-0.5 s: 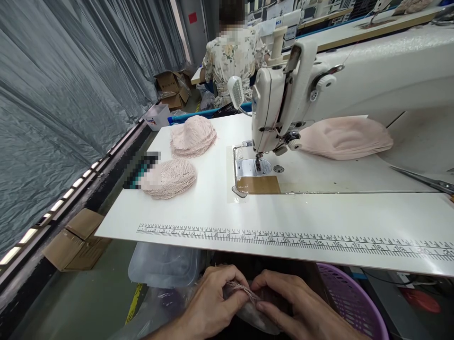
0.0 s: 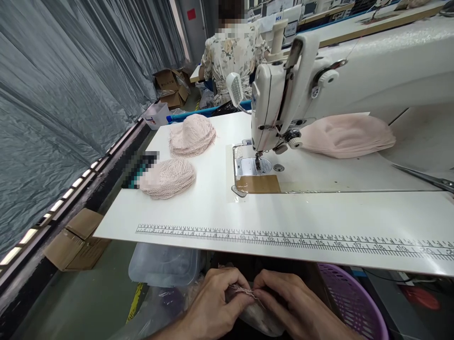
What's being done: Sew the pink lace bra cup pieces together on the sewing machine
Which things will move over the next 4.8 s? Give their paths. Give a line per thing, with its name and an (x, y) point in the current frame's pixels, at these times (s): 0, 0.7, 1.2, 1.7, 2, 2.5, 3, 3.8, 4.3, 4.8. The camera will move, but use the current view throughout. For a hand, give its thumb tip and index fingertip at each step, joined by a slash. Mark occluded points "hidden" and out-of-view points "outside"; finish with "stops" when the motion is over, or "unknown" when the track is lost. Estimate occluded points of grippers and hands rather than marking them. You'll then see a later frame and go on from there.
pink lace bra cup with sheer mesh lining: (255, 310) (253, 307) (253, 310) (249, 304) (255, 309) (253, 308) (248, 316) (228, 298) (228, 299) (228, 312)
left hand: (249, 295)/(248, 300) (253, 301)/(249, 296) (255, 289)/(248, 296) (246, 294)/(242, 291) (253, 316)/(247, 311) (252, 324)/(254, 313) (237, 310)/(233, 310) (214, 297)/(206, 302) (209, 291)/(203, 298) (211, 308)/(208, 311)
right hand: (256, 289)/(259, 303) (260, 316)/(260, 304) (257, 298)/(261, 306) (271, 311)/(269, 313) (282, 324)/(270, 314) (266, 314)/(271, 322) (272, 333)/(265, 319) (260, 286)/(250, 280) (258, 299)/(270, 306) (245, 297)/(252, 305)

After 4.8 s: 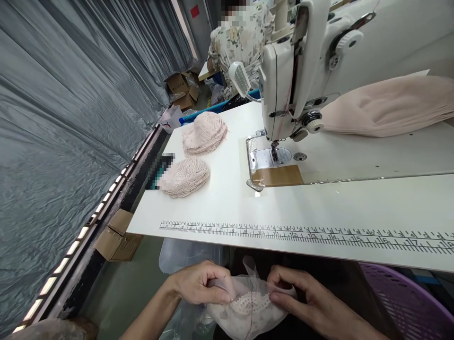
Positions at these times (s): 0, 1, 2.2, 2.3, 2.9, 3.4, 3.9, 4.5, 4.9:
pink lace bra cup with sheer mesh lining: (250, 306) (260, 322) (260, 311) (258, 308) (249, 294) (264, 310) (267, 317) (266, 310) (263, 311)
left hand: (231, 301)/(229, 303) (242, 316)/(242, 321) (256, 318)/(254, 309) (254, 315)/(252, 307) (242, 295)/(223, 295) (254, 320)/(250, 315) (263, 320)/(265, 316) (261, 319)/(259, 310) (265, 322)/(258, 313)
right hand: (267, 293)/(276, 302) (275, 316)/(278, 328) (283, 312)/(285, 315) (288, 308)/(289, 311) (284, 301)/(276, 287) (293, 319)/(287, 323) (282, 318)/(284, 328) (271, 310)/(278, 321) (266, 319)/(272, 327)

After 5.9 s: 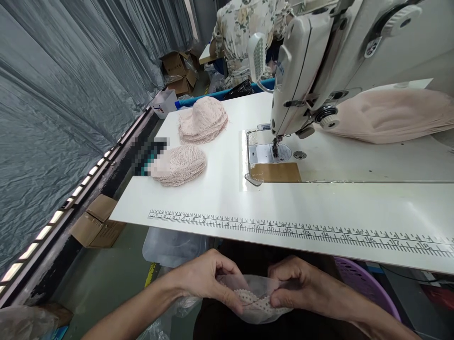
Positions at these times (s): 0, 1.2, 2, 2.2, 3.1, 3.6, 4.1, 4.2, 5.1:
pink lace bra cup with sheer mesh lining: (255, 299) (266, 299) (263, 300) (264, 304) (267, 297) (273, 303) (270, 305) (270, 305) (268, 310)
left hand: (249, 317)/(251, 298) (262, 313)/(262, 302) (263, 318)/(260, 303) (262, 314)/(258, 300) (262, 307)/(250, 293) (267, 297)/(258, 293) (264, 295)/(264, 296) (263, 292)/(263, 297) (266, 299)/(263, 303)
right hand: (268, 307)/(274, 311) (279, 311)/(291, 320) (272, 321)/(287, 321) (266, 319)/(285, 320) (281, 310)/(299, 314) (283, 313)/(299, 317) (271, 294)/(289, 311) (271, 296)/(289, 311) (263, 292)/(280, 304)

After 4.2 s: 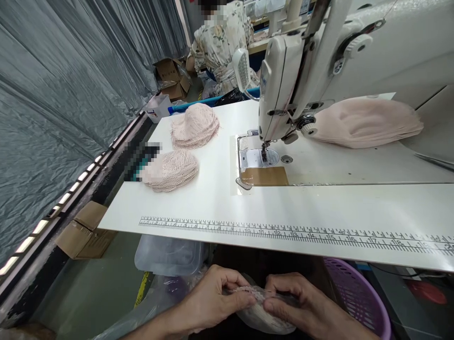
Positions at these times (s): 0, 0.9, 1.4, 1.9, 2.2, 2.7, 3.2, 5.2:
pink lace bra cup with sheer mesh lining: (261, 310) (260, 315) (257, 314) (260, 315) (264, 309) (260, 306) (256, 298) (243, 286)
left hand: (255, 297)/(255, 302) (258, 304)/(255, 308) (257, 302)/(255, 306) (259, 305)/(257, 309) (257, 299)/(253, 301) (256, 300)/(253, 291) (247, 296)/(245, 278) (250, 291)/(246, 272)
right hand: (261, 300)/(280, 315) (255, 298)/(271, 308) (256, 306)/(270, 305) (254, 298)/(274, 306) (264, 270)/(275, 296) (258, 300)/(278, 307) (260, 292)/(273, 296) (249, 282)/(248, 279)

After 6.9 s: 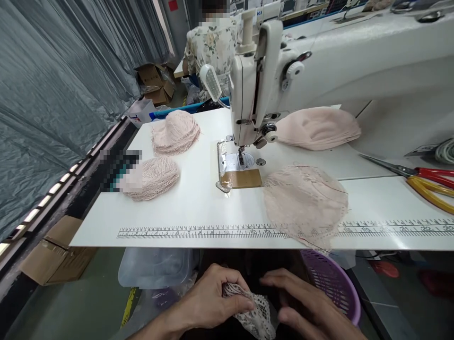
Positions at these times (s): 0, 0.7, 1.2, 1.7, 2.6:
pink lace bra cup with sheer mesh lining: (254, 312) (239, 281) (241, 283) (244, 286) (234, 282)
left hand: (255, 303)/(250, 302) (236, 306)/(253, 300) (239, 309)/(248, 297) (239, 316)/(248, 303) (236, 306)/(240, 305)
right hand: (269, 311)/(257, 284) (262, 308)/(257, 297) unknown

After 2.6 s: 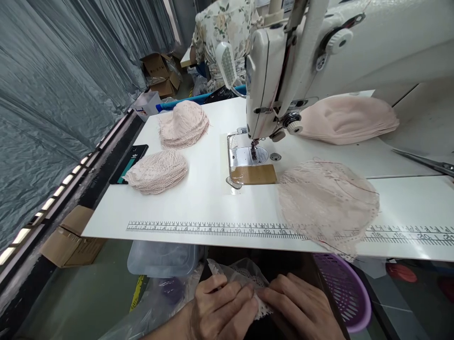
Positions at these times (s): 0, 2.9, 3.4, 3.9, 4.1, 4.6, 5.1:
pink lace bra cup with sheer mesh lining: (245, 283) (218, 161) (221, 156) (222, 151) (222, 154) (224, 150) (224, 150)
left hand: (249, 310)/(253, 307) (248, 167)/(247, 159) (249, 160)/(251, 152) (230, 169)/(225, 181) (232, 167)/(230, 176) (227, 170)/(237, 169) (231, 167)/(230, 177)

